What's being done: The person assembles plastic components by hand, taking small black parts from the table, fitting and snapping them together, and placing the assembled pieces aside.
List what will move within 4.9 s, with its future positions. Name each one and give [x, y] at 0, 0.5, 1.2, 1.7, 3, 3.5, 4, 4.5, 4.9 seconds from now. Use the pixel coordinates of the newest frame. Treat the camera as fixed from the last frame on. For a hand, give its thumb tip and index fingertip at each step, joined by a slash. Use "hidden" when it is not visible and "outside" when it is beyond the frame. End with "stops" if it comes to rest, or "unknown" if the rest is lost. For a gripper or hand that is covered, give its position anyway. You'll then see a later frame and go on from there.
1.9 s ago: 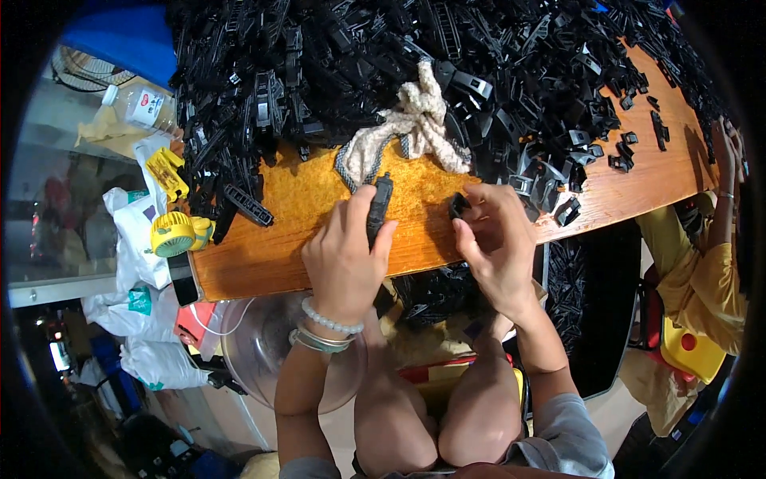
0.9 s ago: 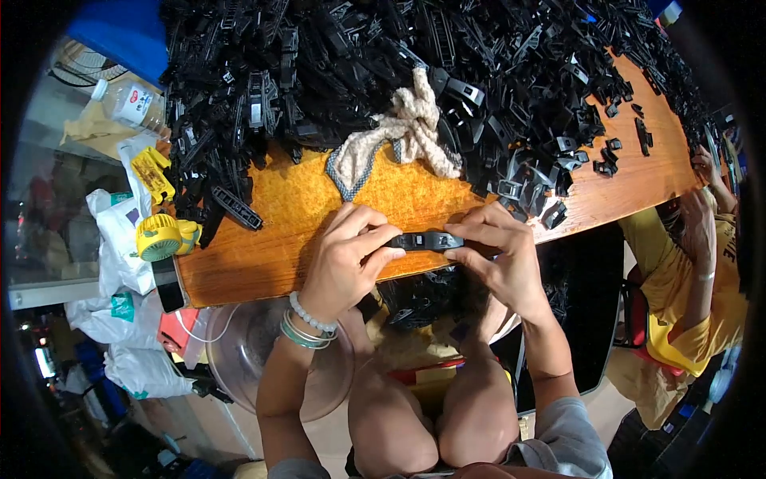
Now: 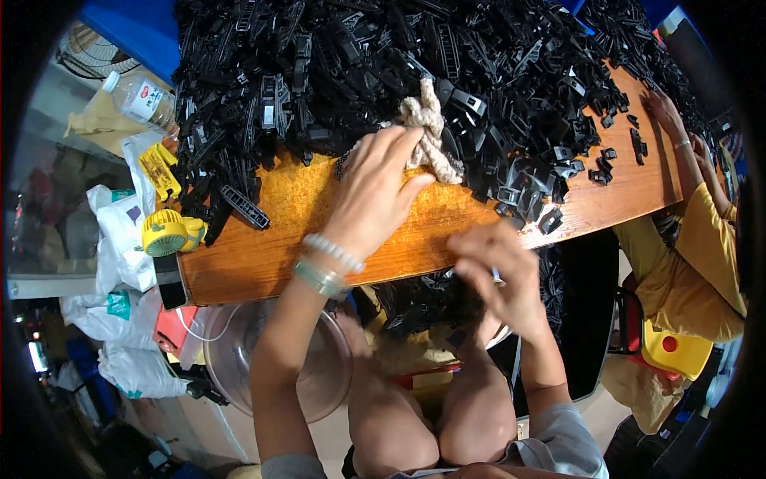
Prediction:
beige cloth with dark trim: [413, 134] [396, 195] [382, 171] [381, 182] stops
long black plastic part: hidden hidden hidden hidden [387, 168] [288, 321] [302, 359] [305, 341] [326, 337]
left hand: [421, 175]/[416, 141] [408, 269]/[409, 240] [400, 213]/[405, 172] outside [377, 176]/[381, 151] [305, 329]/[286, 310] [308, 364]/[288, 348] [318, 345]/[285, 318] [340, 342]/[310, 310]
right hand: [456, 274]/[451, 240] [479, 202]/[475, 168] [508, 198]/[494, 167] [537, 214]/[534, 190] [495, 202]/[505, 182] [507, 188]/[514, 172] [510, 189]/[518, 173] [514, 188]/[521, 172] [505, 196]/[516, 181]

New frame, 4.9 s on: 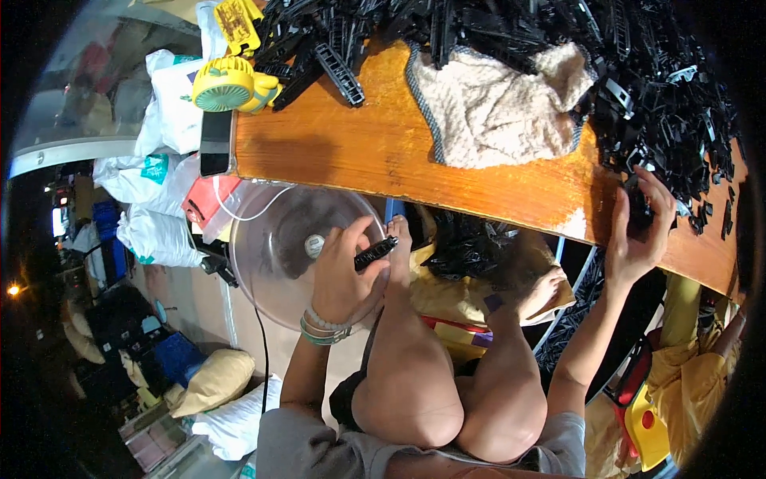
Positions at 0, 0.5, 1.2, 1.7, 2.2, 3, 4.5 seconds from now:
long black plastic part: [375, 253] [320, 245] [321, 237] [494, 195] [490, 192] hidden hidden
small black plastic cap: [637, 195] [639, 193] [640, 193] [534, 207] [510, 197] hidden hidden
small black plastic cap: hidden hidden hidden hidden hidden [629, 197] [608, 197]
left hand: [387, 263]/[368, 217] [324, 248]/[313, 240] [321, 245]/[315, 240] [477, 197]/[481, 178] [490, 204]/[490, 182] [437, 52]/[424, 47] [356, 270]/[338, 241]
right hand: [621, 187]/[639, 179] [628, 187]/[643, 177] [637, 192]/[651, 181] [537, 226]/[551, 195] [516, 215]/[524, 187] [612, 205]/[629, 201] [601, 210]/[624, 203]

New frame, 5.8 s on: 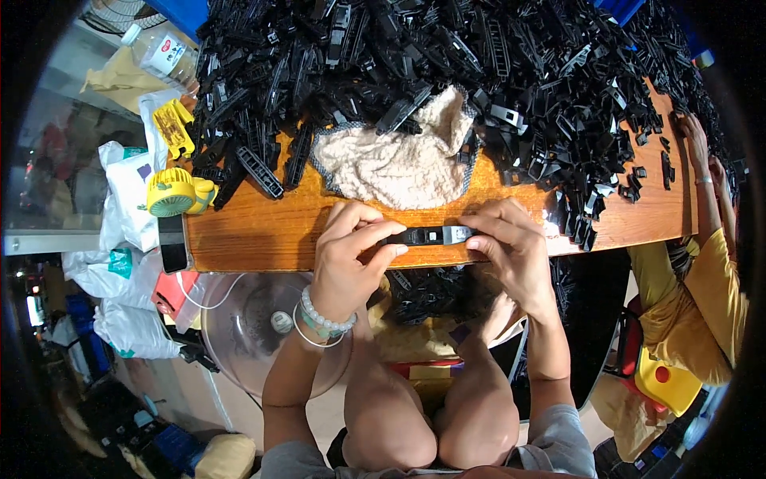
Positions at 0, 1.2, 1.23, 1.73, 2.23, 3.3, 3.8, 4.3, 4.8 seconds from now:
left hand: [397, 247]/[398, 228] [372, 183]/[376, 179] [371, 184]/[374, 180] [345, 171]/[352, 166] [357, 168]/[364, 163] [352, 173]/[359, 166] unknown
right hand: [464, 243]/[461, 221] outside outside outside outside unknown

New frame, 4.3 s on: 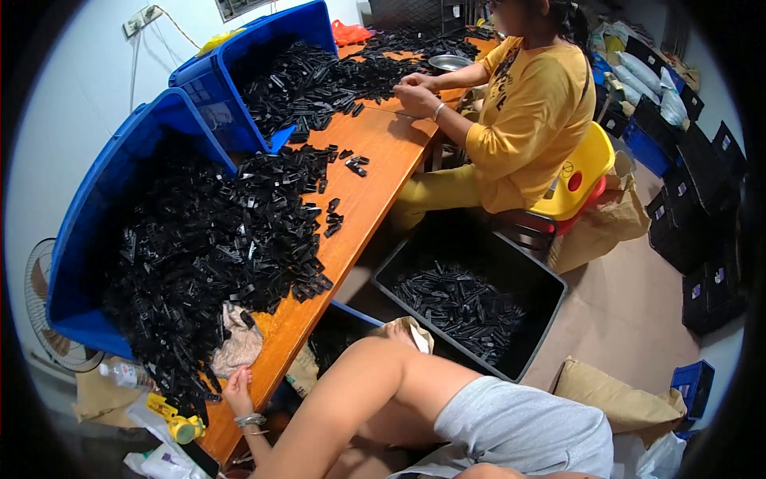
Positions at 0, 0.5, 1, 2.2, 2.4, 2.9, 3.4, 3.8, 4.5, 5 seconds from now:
bunch of small black clips: [357, 165] [357, 165] [357, 165] [357, 165] [357, 165] [345, 168] [374, 151] hidden hidden hidden
left hand: [241, 369]/[243, 364] [246, 371]/[246, 364] [250, 384]/[250, 377] [255, 384]/[254, 378] [255, 385]/[254, 379] [254, 384]/[254, 380] [274, 406]/[272, 396] [312, 433]/[314, 422] outside [325, 451]/[329, 434]
right hand: outside outside [334, 221]/[324, 216] [362, 172]/[362, 170] [349, 201]/[347, 199] [355, 167]/[362, 166] [379, 143]/[386, 141] [373, 137]/[380, 135] [307, 437]/[298, 438] [340, 437]/[324, 442]

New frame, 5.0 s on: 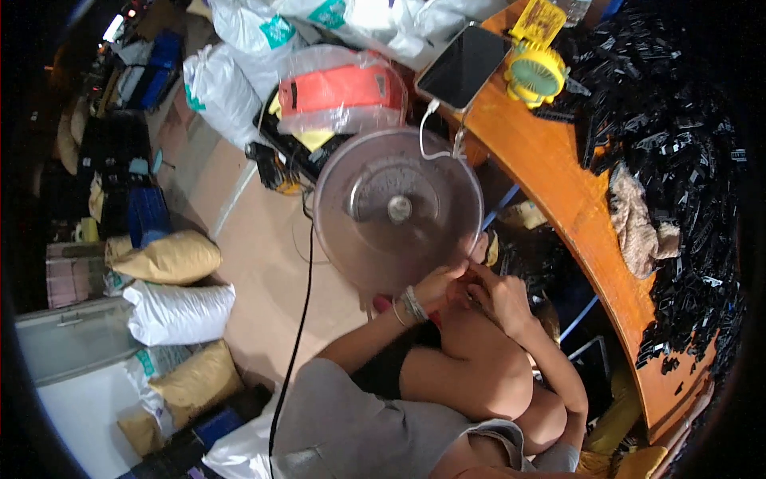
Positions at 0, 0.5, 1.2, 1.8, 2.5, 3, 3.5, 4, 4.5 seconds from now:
left hand: [457, 259]/[478, 269] [383, 314]/[388, 316] [391, 313]/[396, 315] [454, 255]/[458, 251] [602, 413]/[624, 416] outside/[615, 476] outside outside outside
right hand: [476, 289]/[472, 263] [497, 304]/[504, 280] [546, 340]/[544, 332] [506, 361]/[512, 353] [600, 373]/[591, 358] [564, 358]/[557, 351] stops

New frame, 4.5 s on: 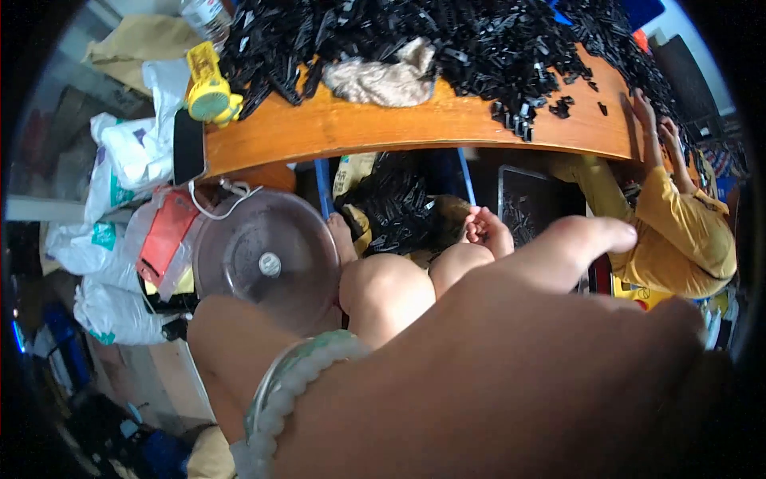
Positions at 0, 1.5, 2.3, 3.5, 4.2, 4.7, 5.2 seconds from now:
long black plastic part: hidden [281, 86] [281, 86] [268, 100] [294, 269] [286, 221] [289, 122]
left hand: [625, 333]/[623, 310] [550, 344]/[551, 331] [423, 219]/[425, 210] [281, 120]/[252, 104] [294, 273]/[288, 265] [277, 236]/[272, 228] [292, 190]/[288, 194]
right hand: [487, 207]/[474, 210] [475, 205]/[463, 206] [457, 207]/[442, 198] [375, 140]/[376, 113] [386, 135]/[382, 113] [376, 136]/[376, 115] [376, 126]/[376, 109]

